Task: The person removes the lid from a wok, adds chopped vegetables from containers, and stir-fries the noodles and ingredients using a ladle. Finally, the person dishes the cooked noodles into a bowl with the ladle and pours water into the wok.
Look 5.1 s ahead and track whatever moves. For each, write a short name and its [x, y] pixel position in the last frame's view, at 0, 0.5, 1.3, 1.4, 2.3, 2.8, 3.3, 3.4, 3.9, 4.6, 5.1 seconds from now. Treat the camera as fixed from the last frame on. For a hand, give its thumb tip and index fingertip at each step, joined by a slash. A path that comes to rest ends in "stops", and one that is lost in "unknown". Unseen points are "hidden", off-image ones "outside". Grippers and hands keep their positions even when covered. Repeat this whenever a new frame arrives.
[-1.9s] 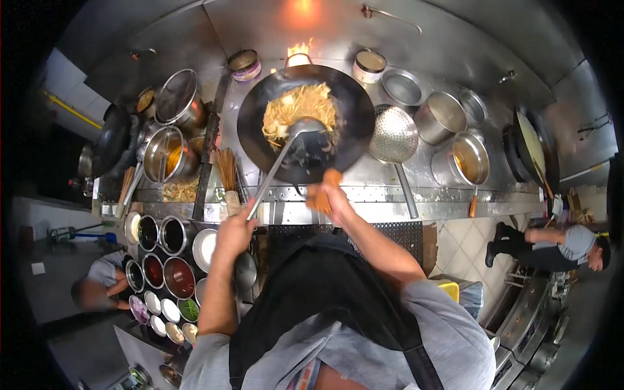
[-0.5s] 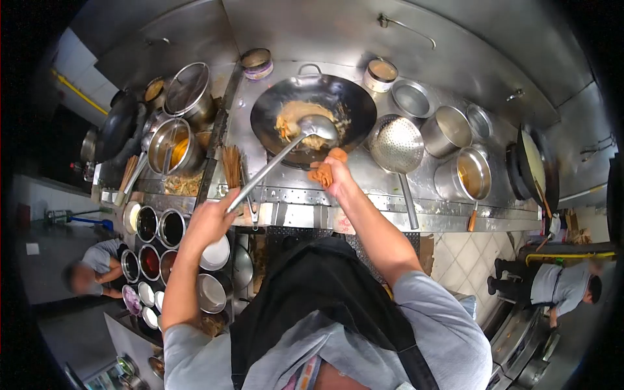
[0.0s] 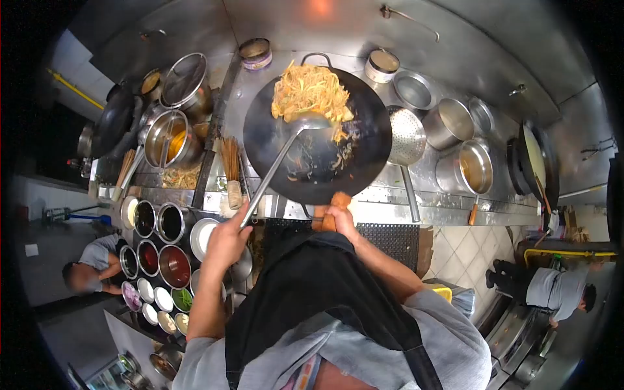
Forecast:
black wok: [318, 135] [317, 137] [319, 125] [321, 131] [321, 134] [289, 251] outside outside outside outside outside
long steel ladle with wooden handle: [278, 162] [279, 166] [294, 186] [293, 187] [316, 218] [366, 338] outside outside outside outside outside
orange cloth: [332, 212] [331, 213] [343, 200] [347, 200] [380, 189] [382, 228] [347, 343] [344, 356] [336, 383] [326, 382] [306, 387]
stir-fried noodles: [310, 96] [314, 103] [326, 136] [326, 147] [319, 159] [314, 289] outside outside outside outside outside
left hand: [249, 230]/[247, 201] [248, 232]/[246, 205] [280, 225]/[288, 211] [278, 220]/[288, 211] [323, 239]/[320, 227] [391, 343]/[375, 332] outside outside outside outside outside
right hand: [328, 204]/[319, 200] [328, 209]/[321, 206] [338, 200]/[337, 190] [340, 197]/[336, 190] [372, 185]/[364, 189] [379, 235]/[368, 233] [348, 349]/[337, 348] [343, 363]/[337, 359] [333, 388]/[328, 383] [324, 388]/[318, 383] outside

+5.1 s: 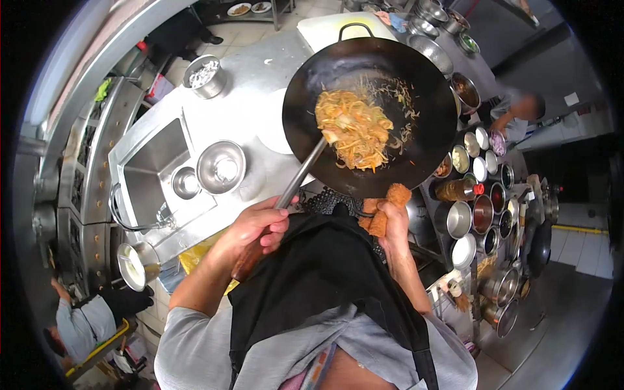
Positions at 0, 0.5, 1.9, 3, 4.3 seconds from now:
black wok: [371, 117] [372, 83] [379, 65] [352, 55] [358, 55]
long steel ladle with wooden handle: [303, 173] [297, 154] [247, 166] [237, 151] [327, 80]
orange cloth: [384, 210] [403, 172] [402, 157] [381, 140] [386, 142]
stir-fried noodles: [354, 129] [335, 101] [352, 97] [302, 119] [286, 122]
left hand: [286, 214]/[298, 202] [283, 208]/[292, 192] [246, 230]/[235, 205] [205, 211]/[207, 180] [314, 149]/[306, 120]
right hand: [380, 205]/[380, 192] [399, 168]/[397, 154] [397, 155]/[401, 141] [378, 137]/[382, 123] [382, 136]/[386, 125]

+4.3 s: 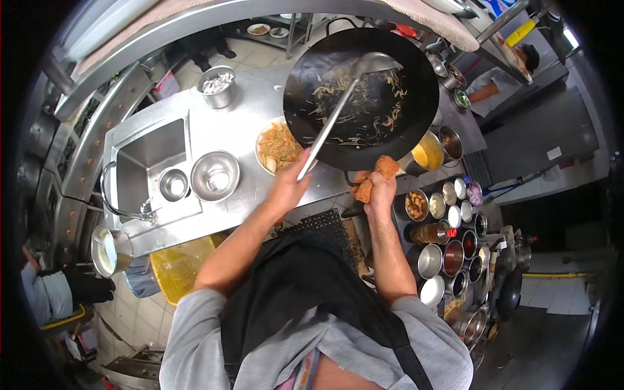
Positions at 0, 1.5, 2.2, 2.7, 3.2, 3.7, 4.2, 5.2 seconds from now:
black wok: [361, 99] [409, 199] [384, 387] outside stops
long steel ladle with wooden handle: [334, 117] [372, 212] [403, 350] outside outside outside outside outside
orange cloth: [373, 179] [390, 298] outside outside outside [267, 377] [225, 359] [297, 366]
left hand: [310, 175]/[309, 148] [298, 250]/[307, 230] [360, 331]/[374, 326] outside outside outside outside outside
right hand: [371, 174]/[376, 165] [393, 295]/[394, 284] outside outside outside [266, 387]/[269, 377] [224, 367]/[230, 360] [302, 375]/[302, 366]

